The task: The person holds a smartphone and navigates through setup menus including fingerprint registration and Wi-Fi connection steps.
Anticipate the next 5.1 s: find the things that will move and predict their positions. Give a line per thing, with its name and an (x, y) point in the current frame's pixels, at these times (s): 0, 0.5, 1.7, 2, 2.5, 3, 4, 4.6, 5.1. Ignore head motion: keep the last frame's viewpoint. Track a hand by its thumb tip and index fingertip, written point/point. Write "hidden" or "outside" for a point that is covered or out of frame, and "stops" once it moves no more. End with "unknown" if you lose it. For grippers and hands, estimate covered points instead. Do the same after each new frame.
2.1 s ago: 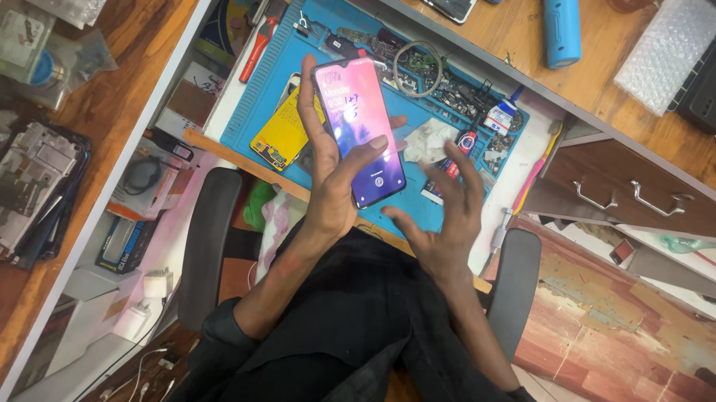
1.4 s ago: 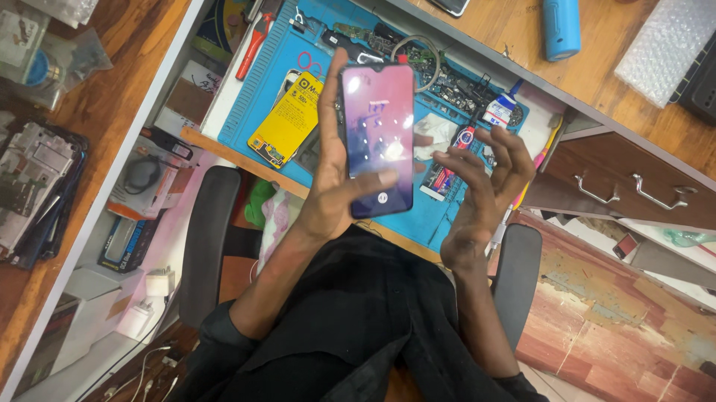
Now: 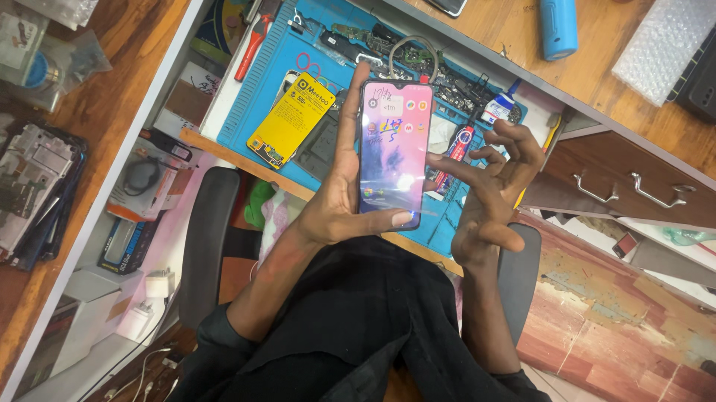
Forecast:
left hand: (408, 216)/(357, 73) (410, 219)/(364, 80) (409, 221)/(370, 83) (404, 223)/(366, 78) (402, 227)/(363, 86) (398, 231)/(360, 87) (398, 235)/(357, 84) (370, 222)/(345, 76) (359, 203)/(343, 76)
right hand: (517, 251)/(434, 166) (489, 231)/(443, 132) (503, 228)/(445, 150) (523, 241)/(454, 152) (513, 255)/(429, 171) (510, 278)/(418, 202) (539, 275)/(434, 199) (523, 268)/(428, 192) (503, 264)/(421, 188)

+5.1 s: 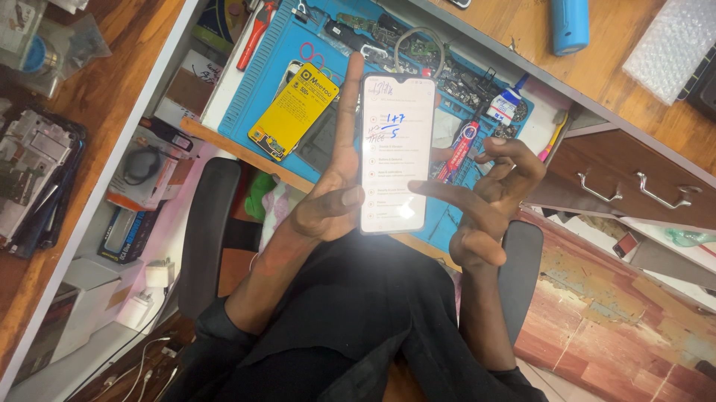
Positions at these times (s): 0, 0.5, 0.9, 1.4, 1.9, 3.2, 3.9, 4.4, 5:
left hand: (362, 200)/(348, 67) (360, 192)/(352, 63) (365, 185)/(356, 58) (359, 186)/(362, 63) (358, 182)/(358, 63) (345, 161)/(361, 58) (352, 160)/(365, 60) (356, 164)/(371, 65) (366, 175)/(381, 66)
right hand: (507, 264)/(425, 185) (502, 280)/(415, 199) (497, 284)/(417, 197) (506, 255)/(431, 172) (502, 266)/(431, 184) (477, 269)/(424, 185) (436, 280)/(392, 196) (503, 253)/(436, 175) (474, 217)/(450, 130)

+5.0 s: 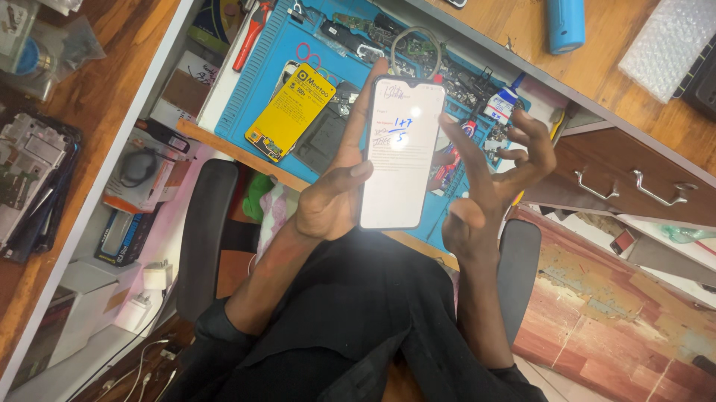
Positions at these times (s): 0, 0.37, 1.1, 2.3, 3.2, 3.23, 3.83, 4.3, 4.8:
black smartphone: (402, 153) (399, 152) (398, 148) (409, 157) (393, 147) (394, 146) (388, 142) (386, 141) (387, 136)
left hand: (365, 173)/(380, 65) (362, 170)/(376, 67) (358, 170)/(368, 68) (379, 221)/(381, 76) (367, 196)/(362, 64) (366, 195)/(361, 62) (366, 191)/(356, 60) (371, 187)/(350, 66) (415, 177)/(331, 62)
right hand: (474, 215)/(449, 129) (486, 226)/(452, 133) (481, 256)/(427, 171) (441, 196)/(422, 133) (383, 227)/(411, 157) (383, 228)/(410, 157) (378, 235)/(401, 168) (384, 212)/(400, 188) (423, 180)/(432, 151)

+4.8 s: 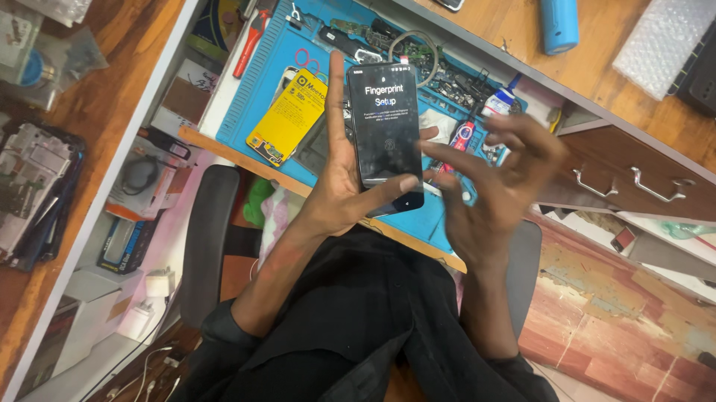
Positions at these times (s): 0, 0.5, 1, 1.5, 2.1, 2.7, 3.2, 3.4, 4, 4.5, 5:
black smartphone: (385, 140) (376, 129) (376, 128) (375, 126) (375, 127) (373, 126) (372, 125) (370, 124) (370, 126) (369, 127) (349, 126)
left hand: (413, 179)/(328, 67) (397, 150)/(323, 56) (405, 152)/(326, 66) (406, 153)/(321, 68) (408, 153)/(316, 70) (405, 154)/(317, 69) (405, 149)/(316, 68) (405, 148)/(314, 70) (403, 148)/(316, 66) (404, 150)/(315, 65) (384, 145)/(293, 64)
right hand: (421, 182)/(430, 153) (388, 208)/(405, 189) (385, 208)/(397, 188) (382, 210)/(405, 182) (396, 191)/(397, 193) (390, 194)/(400, 185) (392, 195)/(411, 178) (391, 192)/(402, 188) (393, 195)/(410, 179) (391, 193)/(403, 181) (383, 185)/(391, 177)

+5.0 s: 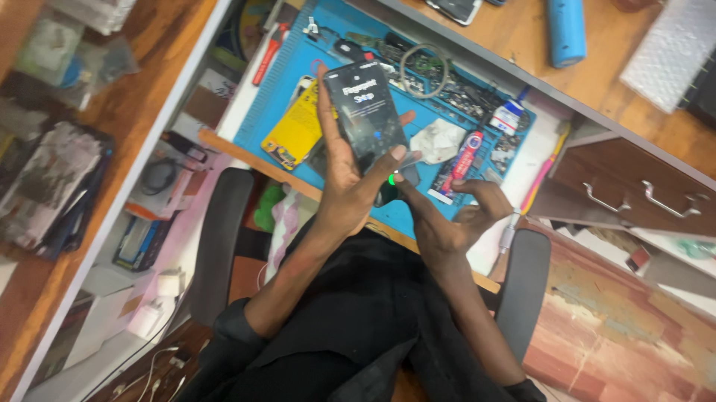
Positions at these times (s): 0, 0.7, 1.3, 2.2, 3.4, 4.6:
black smartphone: (370, 133) (340, 134) (328, 125) (381, 119) (390, 117) (394, 121)
left hand: (403, 153)/(322, 73) (368, 151)/(281, 79) (354, 145)/(270, 68) (416, 157)/(321, 65) (428, 144)/(338, 66) (428, 152)/(340, 67)
right hand: (398, 192)/(407, 184) (377, 192)/(385, 184) (370, 194)/(389, 171) (404, 192)/(420, 184) (429, 180)/(415, 179) (414, 188)/(423, 183)

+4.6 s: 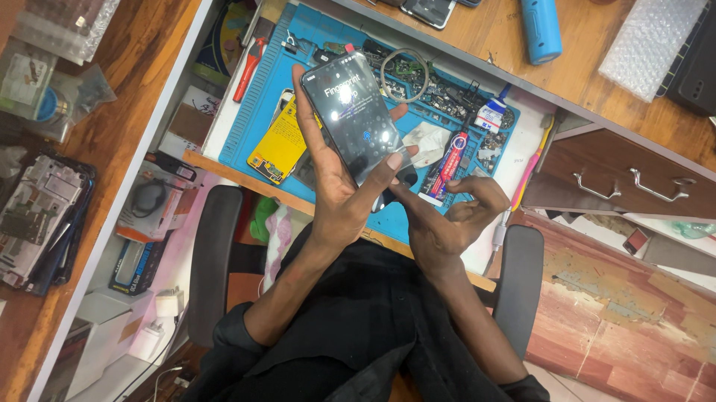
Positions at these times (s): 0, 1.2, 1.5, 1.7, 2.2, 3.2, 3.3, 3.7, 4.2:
black smartphone: (359, 131) (360, 129) (359, 129) (359, 129) (362, 130) (374, 129) (372, 129) stops
left hand: (396, 158)/(297, 81) (395, 158)/(299, 79) (396, 157)/(300, 82) (397, 156)/(300, 80) (397, 154)/(301, 74) (413, 181)/(319, 68) (407, 174)/(319, 71) (404, 166)/(300, 78) (401, 165)/(296, 81)

